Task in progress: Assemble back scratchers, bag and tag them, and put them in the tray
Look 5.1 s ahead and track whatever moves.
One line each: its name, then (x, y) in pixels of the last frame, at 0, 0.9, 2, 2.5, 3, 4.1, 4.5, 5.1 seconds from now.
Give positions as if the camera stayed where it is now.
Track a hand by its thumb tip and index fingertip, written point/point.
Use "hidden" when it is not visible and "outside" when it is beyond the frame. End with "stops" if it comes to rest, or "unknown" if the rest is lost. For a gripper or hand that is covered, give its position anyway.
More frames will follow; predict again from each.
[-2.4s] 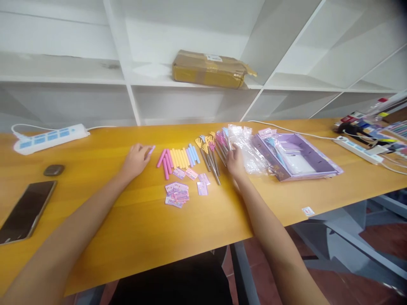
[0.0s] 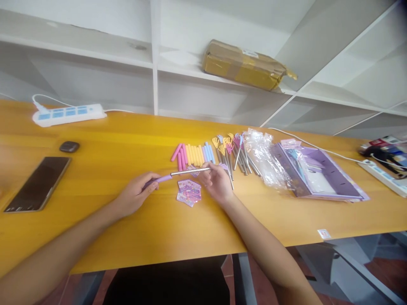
purple handle grip: (162, 180) (162, 180) (162, 182) (162, 183) (164, 186) (170, 197) stops
telescopic metal rod with purple claw: (194, 170) (198, 171) (198, 173) (198, 174) (197, 176) (197, 183) stops
left hand: (158, 182)/(163, 181) (157, 184)/(164, 179) (158, 185)/(164, 182) (159, 186)/(164, 183) (161, 189)/(166, 186) (167, 201)/(164, 210) stops
right hand: (209, 163)/(205, 168) (210, 162)/(206, 169) (210, 164)/(204, 170) (209, 165)/(203, 174) (204, 169)/(198, 177) (219, 161)/(200, 169) (219, 164)/(200, 175) (211, 169)/(192, 181)

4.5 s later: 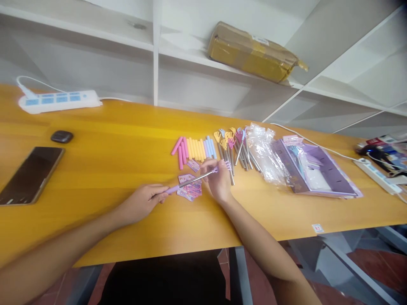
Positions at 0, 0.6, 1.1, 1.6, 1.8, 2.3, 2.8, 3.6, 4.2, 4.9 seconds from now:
purple handle grip: (170, 191) (170, 191) (170, 192) (170, 192) (169, 193) (170, 193) (169, 194) (164, 187) (155, 178) (123, 177)
telescopic metal rod with purple claw: (200, 177) (198, 179) (196, 181) (196, 181) (195, 182) (193, 184) (190, 185) (186, 182) (177, 173) (189, 177)
left hand: (167, 194)/(163, 203) (168, 194)/(163, 204) (167, 195)/(164, 204) (167, 195)/(163, 205) (167, 195)/(164, 204) (167, 196)/(165, 204) (167, 196)/(164, 205) (167, 190)/(167, 191) (160, 180)/(158, 181) (112, 181)/(128, 178)
right hand: (223, 159)/(202, 170) (214, 164)/(194, 176) (211, 167)/(191, 179) (208, 168)/(189, 181) (208, 169)/(189, 181) (205, 171)/(186, 182) (202, 172)/(185, 184) (205, 170)/(182, 178) (195, 170)/(187, 170) (245, 176)/(239, 178)

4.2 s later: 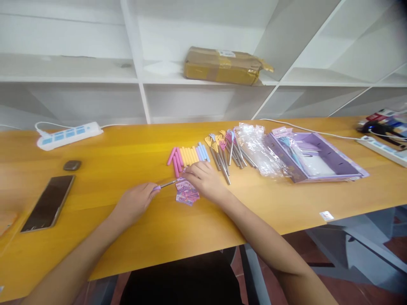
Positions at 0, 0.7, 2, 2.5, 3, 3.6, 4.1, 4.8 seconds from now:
purple handle grip: (154, 190) (125, 193) (110, 201) (104, 204) (111, 207) (126, 211) (168, 217) (166, 216)
telescopic metal rod with purple claw: (172, 182) (181, 184) (195, 191) (197, 194) (200, 195) (195, 200) (185, 214) (181, 214)
left hand: (158, 191)/(157, 192) (115, 197)/(129, 193) (95, 206)/(111, 199) (92, 210)/(105, 203) (102, 215)/(114, 205) (113, 220)/(130, 210) (162, 221)/(169, 215) (163, 220)/(168, 216)
right hand: (187, 177)/(181, 178) (233, 175)/(229, 178) (274, 182)/(269, 181) (282, 183)/(277, 182) (281, 185)/(275, 182) (258, 192)/(249, 191) (200, 211)/(193, 210) (190, 215)/(187, 215)

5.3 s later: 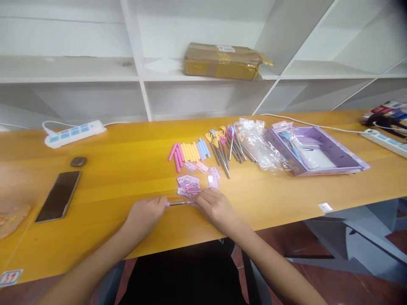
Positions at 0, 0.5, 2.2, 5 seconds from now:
purple handle grip: (167, 204) (93, 197) (168, 211) (106, 209)
telescopic metal rod with purple claw: (182, 203) (184, 190) (185, 210) (198, 199)
left hand: (164, 203)/(161, 208) (81, 191)/(81, 202) (161, 209)/(161, 215) (100, 205)/(100, 212)
right hand: (192, 202)/(194, 206) (271, 181)/(268, 182) (205, 208)/(198, 215) (291, 188)/(289, 184)

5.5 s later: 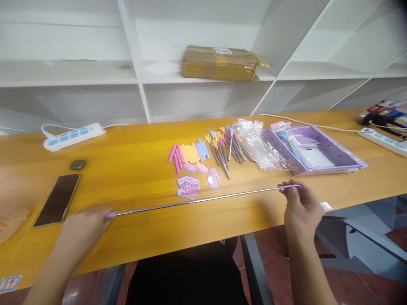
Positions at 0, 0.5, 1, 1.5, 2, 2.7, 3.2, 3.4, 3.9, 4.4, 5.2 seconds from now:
purple handle grip: (109, 215) (172, 219) (150, 177) (151, 165) (159, 178) (164, 188) (163, 184) (164, 187) (158, 181) (181, 173) hidden
telescopic metal rod with purple claw: (200, 201) (192, 215) (167, 165) (153, 145) (163, 155) (168, 165) (166, 163) (168, 164) (160, 159) (198, 147) (170, 178)
clear plastic bag: hidden hidden hidden (261, 141) (227, 125) (268, 108) (279, 94) (182, 124) (127, 174) (140, 171) (105, 171)
left hand: (105, 212)/(101, 222) (168, 218)/(170, 225) (155, 182)/(148, 185) (155, 167)/(155, 169) (168, 180)/(169, 175) (170, 189)/(174, 184) (169, 186)/(174, 186) (169, 190)/(174, 186) (164, 184)/(168, 187) (164, 184)/(166, 186) (140, 169)/(140, 172)
right hand: (292, 186)/(291, 180) (206, 215)/(201, 196) (247, 159)/(247, 152) (267, 151)/(268, 148) (214, 149)/(210, 146) (273, 128)/(272, 129) (278, 120)/(274, 118) (198, 159)/(193, 157) (181, 166)/(178, 162) (191, 155)/(189, 164) (182, 181)/(178, 179)

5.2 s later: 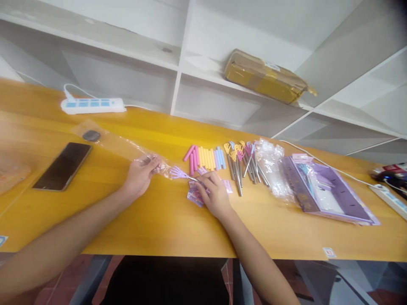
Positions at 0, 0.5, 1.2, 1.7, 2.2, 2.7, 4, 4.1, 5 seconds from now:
purple handle grip: hidden hidden hidden (197, 189) (196, 189) (187, 184) (176, 180) (174, 177) (173, 177)
telescopic metal rod with purple claw: (185, 176) (183, 176) (181, 175) (179, 176) (177, 175) (161, 165) (168, 152) (165, 150) (157, 148)
clear plastic bag: (124, 149) (132, 152) (138, 150) (137, 148) (140, 150) (142, 152) (168, 158) (166, 157) (159, 153)
left hand: (161, 158)/(157, 161) (167, 163)/(163, 165) (170, 167)/(167, 166) (169, 167)/(167, 164) (170, 166)/(167, 166) (174, 172)/(174, 172) (184, 196)/(182, 193) (182, 190)/(181, 188) (182, 185)/(182, 186)
right hand: (198, 184)/(193, 180) (196, 183)/(191, 180) (194, 183)/(191, 179) (189, 186)/(193, 186) (190, 187)/(191, 185) (189, 188)/(190, 196) (182, 203)/(187, 194) (183, 204)/(188, 191) (186, 197)/(190, 192)

